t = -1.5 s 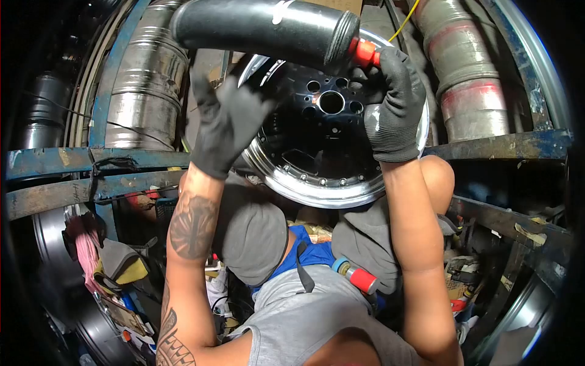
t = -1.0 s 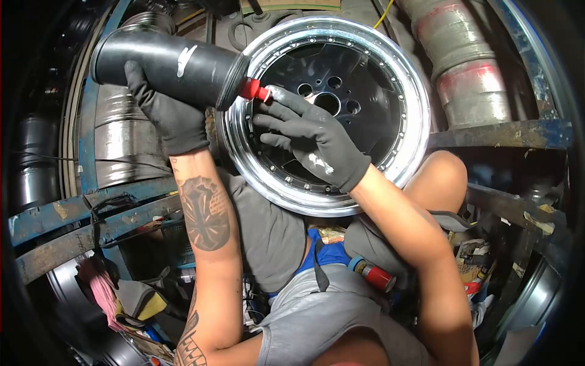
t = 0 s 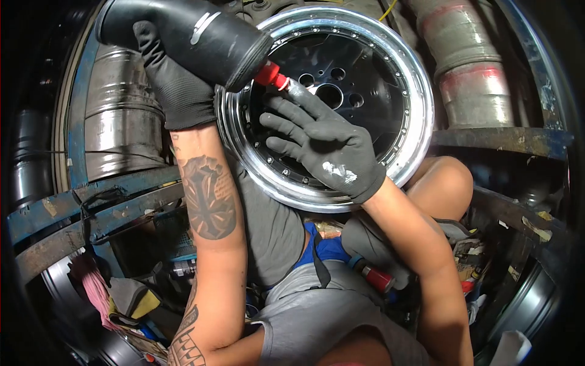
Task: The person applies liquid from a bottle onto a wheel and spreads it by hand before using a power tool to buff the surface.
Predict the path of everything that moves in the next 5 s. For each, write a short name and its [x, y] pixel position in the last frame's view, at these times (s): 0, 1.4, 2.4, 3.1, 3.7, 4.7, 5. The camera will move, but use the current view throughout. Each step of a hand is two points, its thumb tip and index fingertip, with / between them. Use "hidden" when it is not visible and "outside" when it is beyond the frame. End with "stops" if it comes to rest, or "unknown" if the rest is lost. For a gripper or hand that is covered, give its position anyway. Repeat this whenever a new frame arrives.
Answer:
black squeeze bottle with red nozzle: [192, 38] [184, 40] [172, 42] [186, 27] [194, 26] [222, 31] [224, 33]
left hand: [134, 38]/[170, 11] [124, 36]/[156, 14] [129, 37]/[155, 21] [137, 24]/outside [169, 26]/[162, 5] [174, 11]/outside [173, 8]/outside
right hand: [314, 128]/[284, 83] [281, 130]/[272, 102] [302, 67]/[303, 46] [302, 93]/[264, 81] [380, 119]/[386, 90] [316, 142]/[299, 120] [317, 136]/[284, 105]

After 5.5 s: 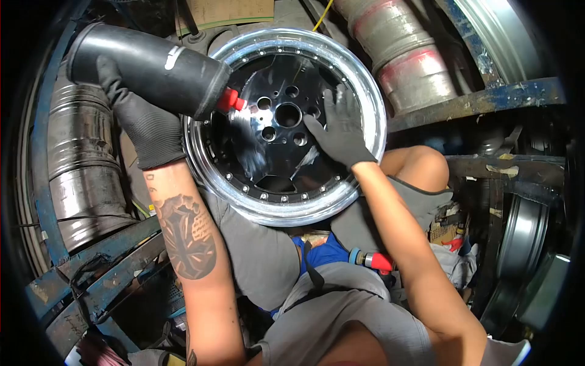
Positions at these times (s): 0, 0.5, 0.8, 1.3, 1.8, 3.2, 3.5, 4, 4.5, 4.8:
black squeeze bottle with red nozzle: [155, 71] [148, 73] [158, 69] [173, 65] [174, 64] [171, 104] [173, 113] [188, 101] [203, 100] [191, 114]
left hand: [100, 62]/[130, 43] [103, 65]/[126, 46] [114, 59]/[138, 43] [126, 51]/[157, 37] [126, 62]/[159, 40] [114, 119]/[140, 88] [141, 161]/[160, 134] [178, 203]/[192, 180] [184, 210]/[197, 190] [181, 203]/[192, 182]
right hand: [308, 120]/[333, 91] [313, 119]/[332, 91] [262, 93]/[282, 68] [303, 120]/[315, 91] [302, 124]/[266, 113] [313, 114]/[324, 88] [277, 115]/[273, 70] [266, 119]/[239, 83] [305, 94]/[298, 48] [325, 154]/[327, 117]

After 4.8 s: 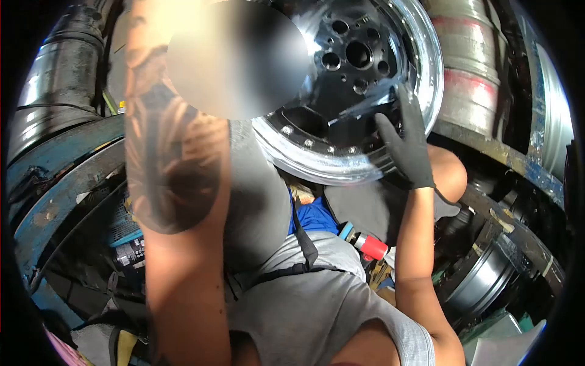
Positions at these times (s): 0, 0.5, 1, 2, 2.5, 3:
black squeeze bottle with red nozzle: outside outside [288, 7] hidden hidden hidden
black wheel with chrome rim: [347, 66] [334, 61] [340, 44] [356, 55] [349, 45] [383, 73]
left hand: [187, 99]/[210, 74] outside unknown
right hand: [381, 118]/[401, 84] [453, 76]/[462, 73] [433, 71]/[449, 81] [441, 72]/[449, 77] [443, 74]/[446, 78] [435, 92]/[469, 58]

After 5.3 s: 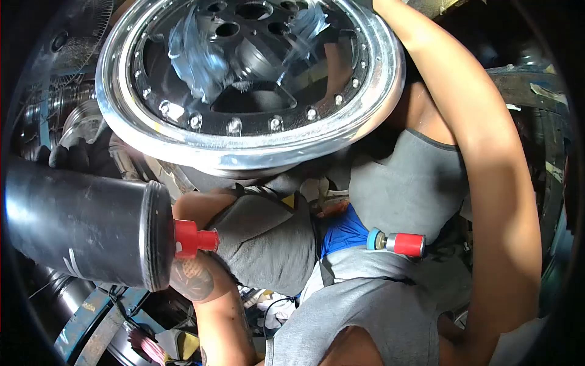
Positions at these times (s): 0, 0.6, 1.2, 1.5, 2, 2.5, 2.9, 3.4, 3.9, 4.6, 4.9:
black squeeze bottle with red nozzle: hidden [125, 171] [94, 157] [107, 148] [140, 173] [134, 174] [112, 190] [103, 168] [102, 175] stops
black wheel with chrome rim: [251, 50] [234, 81] [214, 88] [214, 88] [219, 85] [224, 82] [223, 95] [235, 66] [241, 61] [251, 70] [256, 67]
right hand: outside outside [264, 90]/[254, 33] [253, 68]/[240, 27] outside outside unknown

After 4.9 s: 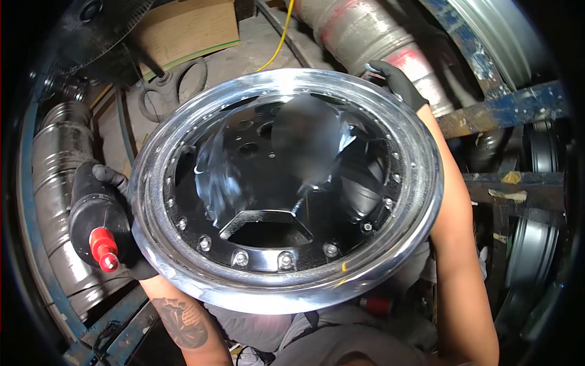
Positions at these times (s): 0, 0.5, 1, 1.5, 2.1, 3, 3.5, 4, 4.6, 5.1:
black squeeze bottle with red nozzle: [98, 218] [97, 205] [96, 218] [108, 178] [99, 161] [115, 186] [143, 199] [152, 223] [138, 216] [155, 232]
black wheel with chrome rim: [283, 169] [282, 171] [261, 173] [244, 165] [250, 165] [250, 165] [250, 165] [250, 165] [247, 165] [245, 173]
left hand: [98, 208]/[106, 189] [93, 205]/[103, 184] [87, 209]/[99, 185] [85, 189]/[97, 166] [65, 171]/[84, 134] [58, 160]/[85, 128] [89, 142]/[137, 108] [136, 231]/[179, 187] [101, 173]/[131, 148] [126, 227]/[141, 210]
right hand: [374, 64]/[365, 72] [364, 67]/[357, 71] [375, 63]/[356, 64] [328, 70]/[325, 64] [234, 186]/[216, 174] [270, 240]/[246, 212] [254, 237]/[232, 208] [288, 163]/[268, 126] [298, 139]/[289, 96] [305, 114]/[329, 94]

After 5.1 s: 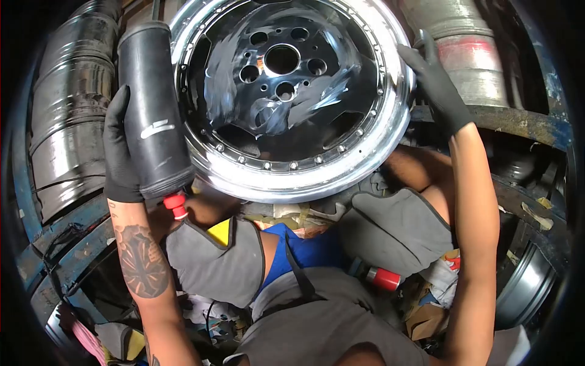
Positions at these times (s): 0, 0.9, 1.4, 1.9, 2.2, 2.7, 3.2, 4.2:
black squeeze bottle with red nozzle: [154, 112] [117, 88] [110, 44] outside outside outside [126, 11] hidden
black wheel with chrome rim: [287, 75] [269, 63] [280, 67] stops
left hand: [119, 96]/[146, 84] [72, 83]/[101, 57] [60, 52]/[91, 21] unknown
right hand: [388, 29]/[409, 31] outside [395, 43]/[393, 21] [305, 57]/[263, 34] [295, 53]/[238, 33] [301, 8]/[239, 7] [381, 72]/[376, 58] [308, 184]/[294, 143]

